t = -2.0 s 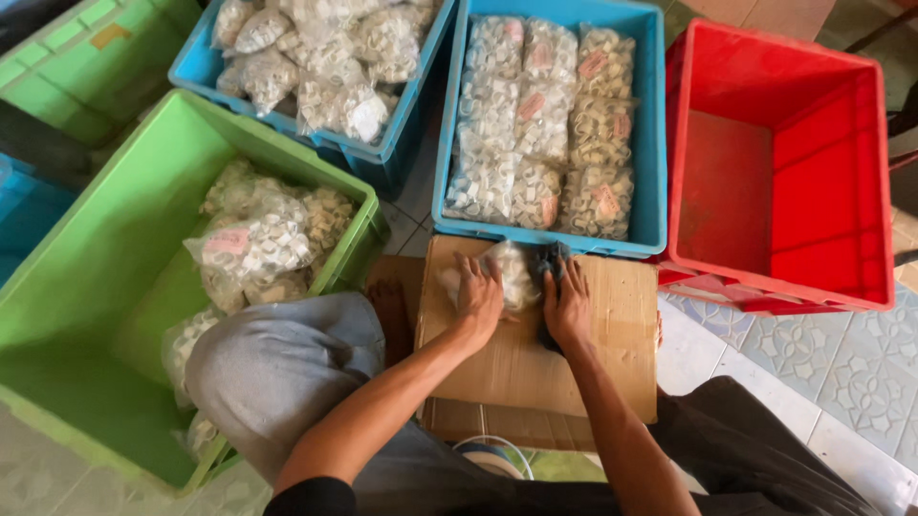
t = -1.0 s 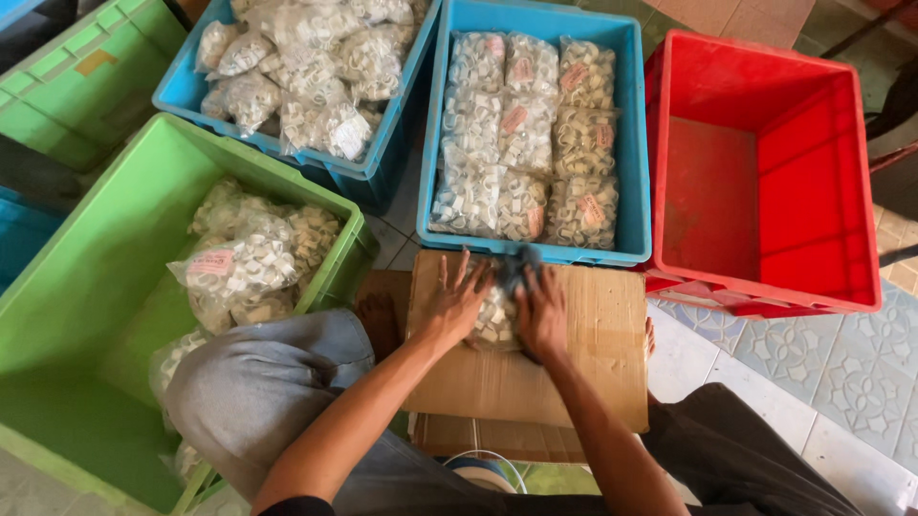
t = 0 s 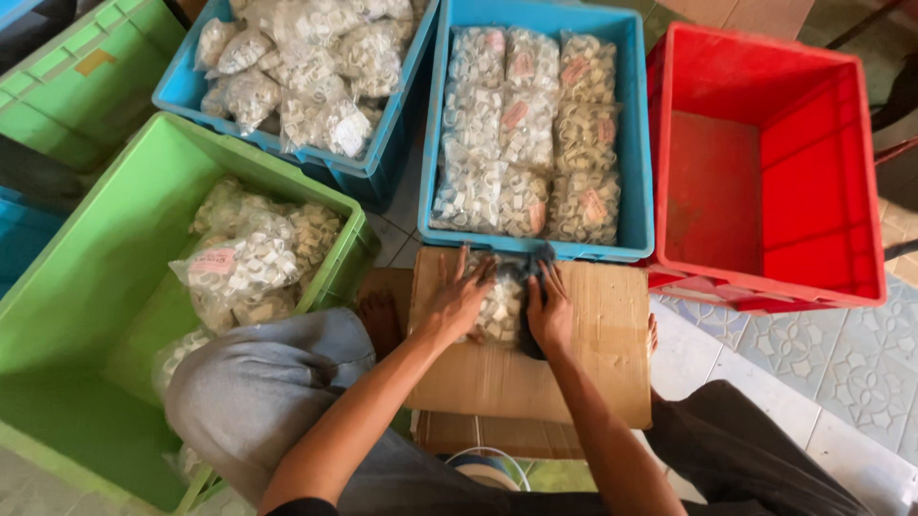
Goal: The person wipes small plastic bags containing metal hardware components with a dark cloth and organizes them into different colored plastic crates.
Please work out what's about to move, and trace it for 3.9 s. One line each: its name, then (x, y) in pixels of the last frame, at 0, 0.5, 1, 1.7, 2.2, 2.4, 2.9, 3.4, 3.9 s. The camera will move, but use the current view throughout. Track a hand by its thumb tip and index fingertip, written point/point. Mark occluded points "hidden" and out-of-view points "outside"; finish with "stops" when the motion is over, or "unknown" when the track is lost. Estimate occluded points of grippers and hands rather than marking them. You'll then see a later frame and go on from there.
dark cloth: (532, 294) (533, 293) (557, 308) (515, 316) (532, 315) (501, 312) (498, 329) (509, 315) (543, 319)
left hand: (477, 316)/(501, 270) (484, 313)/(475, 289) (497, 318)/(507, 296) (484, 307)/(499, 287) (495, 304)/(505, 286) (497, 306)/(506, 283) (483, 305)/(504, 284) (487, 299)/(506, 282) (465, 337)/(514, 284)
right hand: (532, 279)/(538, 262) (531, 281)/(532, 268) (579, 279)/(574, 272) (518, 326)/(523, 301) (543, 300)/(543, 281) (488, 339)/(489, 316) (507, 354)/(490, 337) (505, 325)/(506, 308) (553, 300)/(561, 279)

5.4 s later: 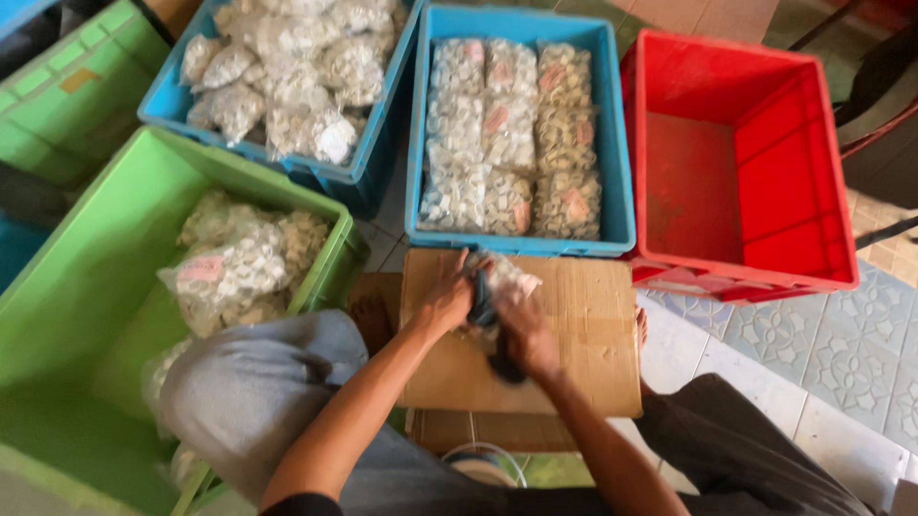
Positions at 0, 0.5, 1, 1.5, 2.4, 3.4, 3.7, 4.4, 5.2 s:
clear plastic bag of hardware: (498, 294) (499, 295) (495, 303) (501, 310) (487, 307) (482, 288) (478, 310) (477, 305) (486, 293)
dark cloth: (491, 312) (536, 301) (522, 294) (531, 283) (529, 320) (523, 352) (524, 333) (493, 321) (481, 353)
left hand: (475, 311)/(494, 264) (485, 304)/(483, 265) (495, 349)/(494, 276) (492, 349)/(507, 279) (484, 334)/(497, 287) (479, 292)/(482, 276) (462, 332)/(494, 273) (471, 304)/(494, 271) (458, 330)/(481, 269)
right hand: (508, 325)/(495, 301) (551, 284)/(558, 265) (514, 307)/(532, 283) (540, 275)/(546, 255) (522, 298)/(521, 285) (520, 327)/(523, 306) (529, 281)/(532, 263) (493, 317)/(505, 291) (470, 369)/(479, 323)

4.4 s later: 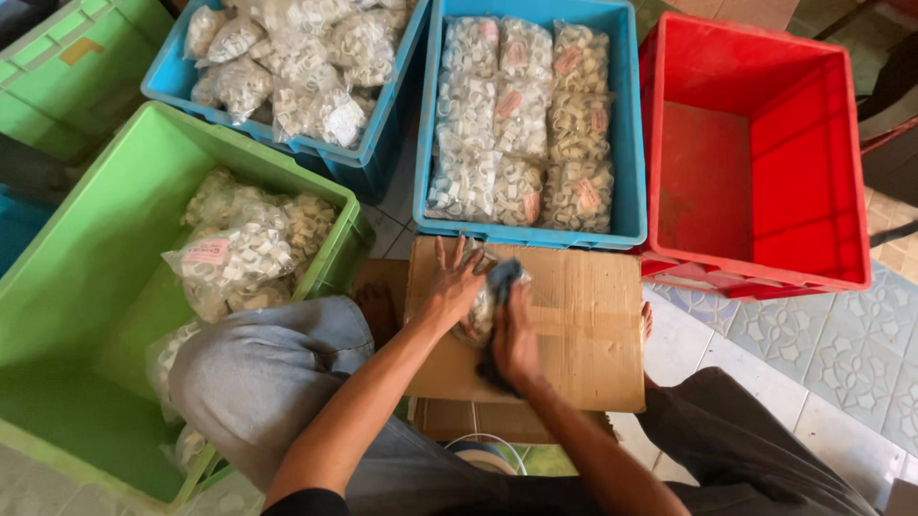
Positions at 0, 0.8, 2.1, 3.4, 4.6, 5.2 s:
dark cloth: (498, 315) (484, 347) (505, 325) (522, 308) (475, 335) (496, 311)
left hand: (476, 297)/(501, 265) (461, 323)/(487, 262) (488, 298)/(507, 275) (497, 302)/(458, 258) (454, 293)/(497, 263) (472, 311)/(498, 265)
right hand: (497, 312)/(511, 286) (473, 362)/(484, 318) (514, 322)/(519, 297) (500, 319)/(533, 283) (488, 356)/(485, 332) (518, 304)/(512, 282)

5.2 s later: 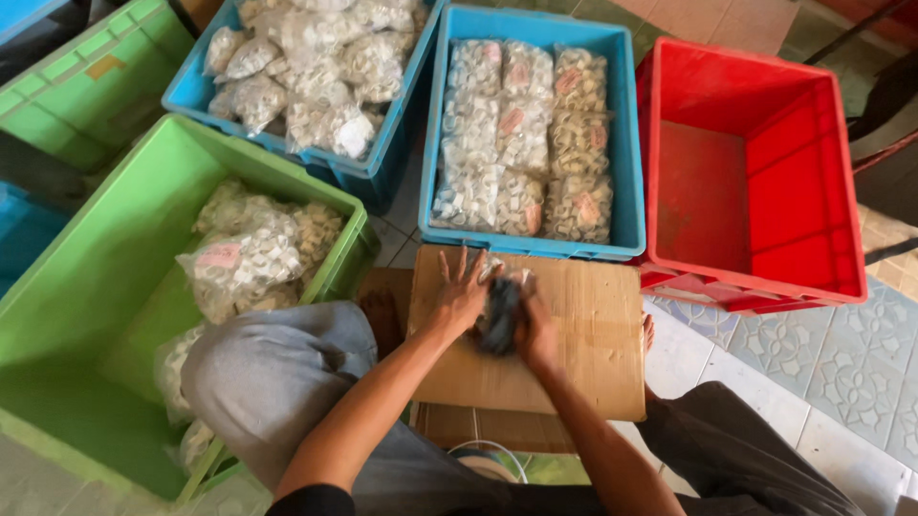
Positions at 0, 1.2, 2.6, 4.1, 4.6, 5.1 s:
dark cloth: (499, 314) (529, 310) (529, 278) (510, 329) (535, 289) (521, 287)
left hand: (476, 315)/(502, 270) (495, 315)/(461, 272) (482, 300)/(506, 275) (488, 289)/(496, 276) (478, 304)/(498, 265) (500, 338)/(485, 267)
right hand: (521, 307)/(515, 285) (553, 299)/(550, 280) (527, 281)/(526, 260) (500, 344)/(514, 335) (529, 276)/(536, 269) (513, 288)/(516, 276)

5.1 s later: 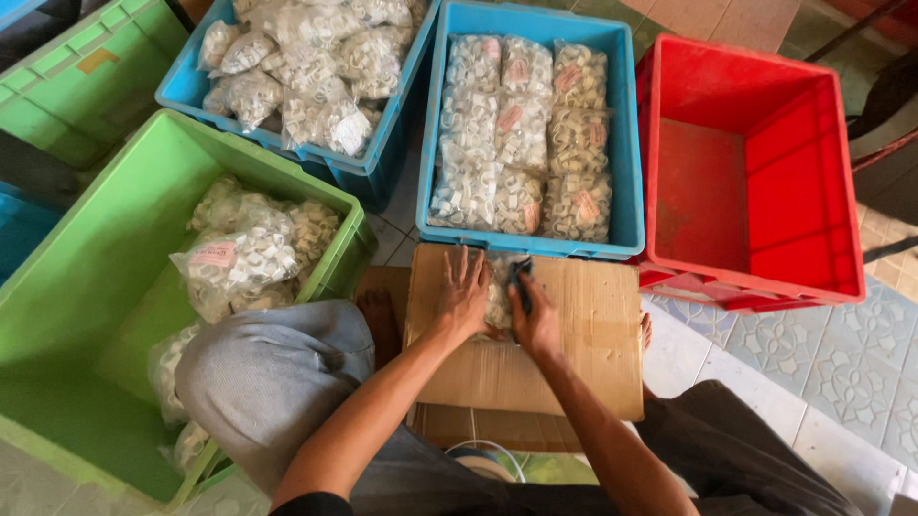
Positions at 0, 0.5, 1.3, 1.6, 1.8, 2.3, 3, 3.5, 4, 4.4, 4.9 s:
clear plastic bag of hardware: (495, 297) (493, 300) (497, 291) (491, 313) (496, 320) (499, 314) (499, 315) (490, 309) (502, 290) stops
dark cloth: (521, 288) (523, 278) (504, 344) (545, 310) (542, 304) (529, 299) (535, 322) (538, 332) (490, 311) stops
left hand: (499, 340)/(485, 268) (485, 287)/(493, 262) (482, 286)/(486, 263) (498, 313)/(464, 294) (483, 355)/(516, 278) (488, 298)/(500, 281) (467, 325)/(491, 282) (500, 280)/(484, 269) (462, 312)/(491, 262) (458, 310)/(491, 264) (465, 289)/(489, 271)
right hand: (512, 289)/(516, 277) (512, 277)/(515, 262) (499, 350)/(494, 330) (544, 299)/(544, 286) (537, 289)/(539, 277) (528, 301)/(532, 278) (540, 308)/(544, 287) (518, 308)/(532, 290) (485, 335)/(480, 312) (478, 332)/(478, 317) (485, 331)/(484, 309)

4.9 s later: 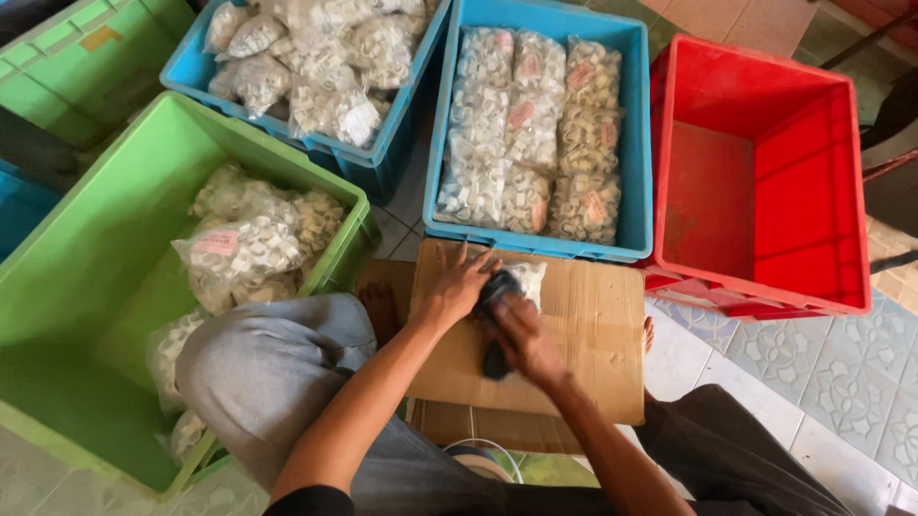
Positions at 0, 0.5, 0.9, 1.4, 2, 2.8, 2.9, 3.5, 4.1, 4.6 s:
clear plastic bag of hardware: (512, 290) (508, 305) (505, 299) (505, 298) (495, 300) (500, 301) (501, 299) (500, 294) (500, 302) (499, 305)
dark cloth: (496, 314) (558, 298) (548, 294) (538, 284) (515, 306) (532, 298) (534, 298) (521, 312) (520, 305) (522, 286)
left hand: (473, 285)/(498, 267) (511, 336)/(481, 280) (504, 338)/(499, 258) (480, 300)/(504, 257) (490, 343)/(498, 259) (505, 338)/(502, 257) (505, 337)/(503, 255) (497, 298)/(500, 253) (490, 295)/(503, 258) (510, 334)/(503, 259)
right hand: (493, 328)/(493, 306) (561, 277)/(574, 256) (542, 278)/(552, 269) (548, 280)/(550, 260) (517, 319)/(515, 301) (547, 287)/(544, 274) (547, 279)/(547, 282) (518, 357)/(522, 332) (513, 323)/(519, 306) (499, 300)/(523, 270)

